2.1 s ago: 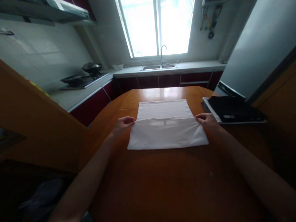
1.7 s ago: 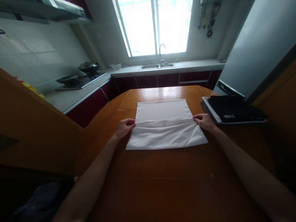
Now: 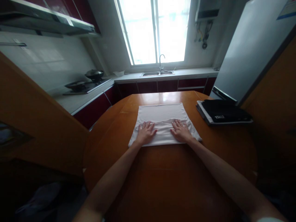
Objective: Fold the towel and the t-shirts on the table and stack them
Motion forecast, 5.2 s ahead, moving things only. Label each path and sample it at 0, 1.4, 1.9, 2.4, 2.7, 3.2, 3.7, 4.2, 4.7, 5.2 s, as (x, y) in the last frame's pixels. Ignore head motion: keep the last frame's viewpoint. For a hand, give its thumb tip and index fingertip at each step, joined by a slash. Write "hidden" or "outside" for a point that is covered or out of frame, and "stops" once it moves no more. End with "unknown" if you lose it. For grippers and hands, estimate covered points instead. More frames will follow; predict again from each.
left hand: (157, 130)/(155, 123) (161, 137)/(160, 128) (160, 134)/(157, 125) (156, 130)/(153, 123) (157, 130)/(153, 124) (157, 130)/(154, 122) (163, 136)/(163, 127) (163, 136)/(163, 128) (161, 133)/(160, 127) (134, 146)/(137, 141)
right hand: (172, 128)/(173, 121) (170, 133)/(171, 124) (175, 127)/(177, 120) (172, 128)/(174, 121) (171, 128)/(173, 120) (171, 127)/(173, 120) (167, 133)/(168, 125) (171, 130)/(172, 123) (180, 125)/(182, 120) (196, 139)/(190, 136)

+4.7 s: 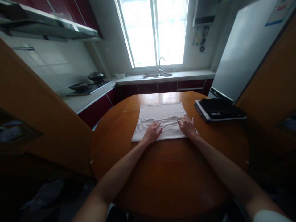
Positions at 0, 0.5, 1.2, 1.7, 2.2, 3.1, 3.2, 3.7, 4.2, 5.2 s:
white t-shirt: (165, 121) (164, 123) (164, 124) (167, 148) (165, 150) (164, 136) (164, 136) (164, 135) stops
left hand: (161, 129)/(161, 123) (137, 140)/(139, 136) (133, 140)/(138, 140) (119, 175)/(124, 177) (115, 161)/(119, 158) (136, 125)/(136, 125) (136, 124)/(136, 125) (136, 124)/(137, 125) (136, 123)/(136, 123) (165, 130)/(164, 123)
right hand: (179, 122)/(181, 118) (193, 134)/(188, 131) (197, 135)/(195, 136) (219, 164)/(216, 164) (220, 152)/(217, 150) (188, 119)/(187, 119) (188, 118)/(187, 119) (187, 120)/(187, 120) (187, 119)/(187, 119) (167, 132)/(167, 124)

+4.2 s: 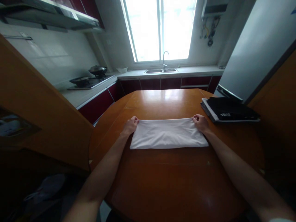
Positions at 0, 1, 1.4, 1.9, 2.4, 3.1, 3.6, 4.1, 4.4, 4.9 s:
left hand: (138, 120)/(138, 121) (168, 129)/(168, 122) (168, 130)/(167, 122) (169, 130)/(168, 122) (147, 122)/(143, 118) (171, 137)/(172, 129) (150, 127)/(147, 122) (166, 131)/(163, 124) stops
right hand: (193, 118)/(193, 119) (171, 131)/(171, 123) (183, 124)/(187, 118) (173, 129)/(174, 121) (187, 123)/(191, 118) (172, 135)/(173, 126) (185, 127)/(190, 121) (179, 129)/(180, 122) (197, 121)/(198, 122) (193, 126)/(196, 127)

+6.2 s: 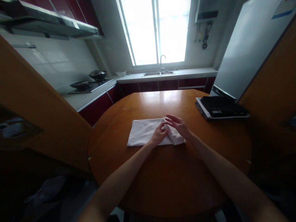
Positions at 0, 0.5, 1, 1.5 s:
white t-shirt: (156, 132) (157, 131) (156, 131) (147, 132)
left hand: (170, 131)/(170, 123) (173, 131)/(171, 122) (161, 128)/(160, 117) (145, 128)/(143, 119)
right hand: (171, 121)/(168, 116) (177, 122)/(173, 121) (173, 124)/(169, 124) (161, 147)/(153, 136)

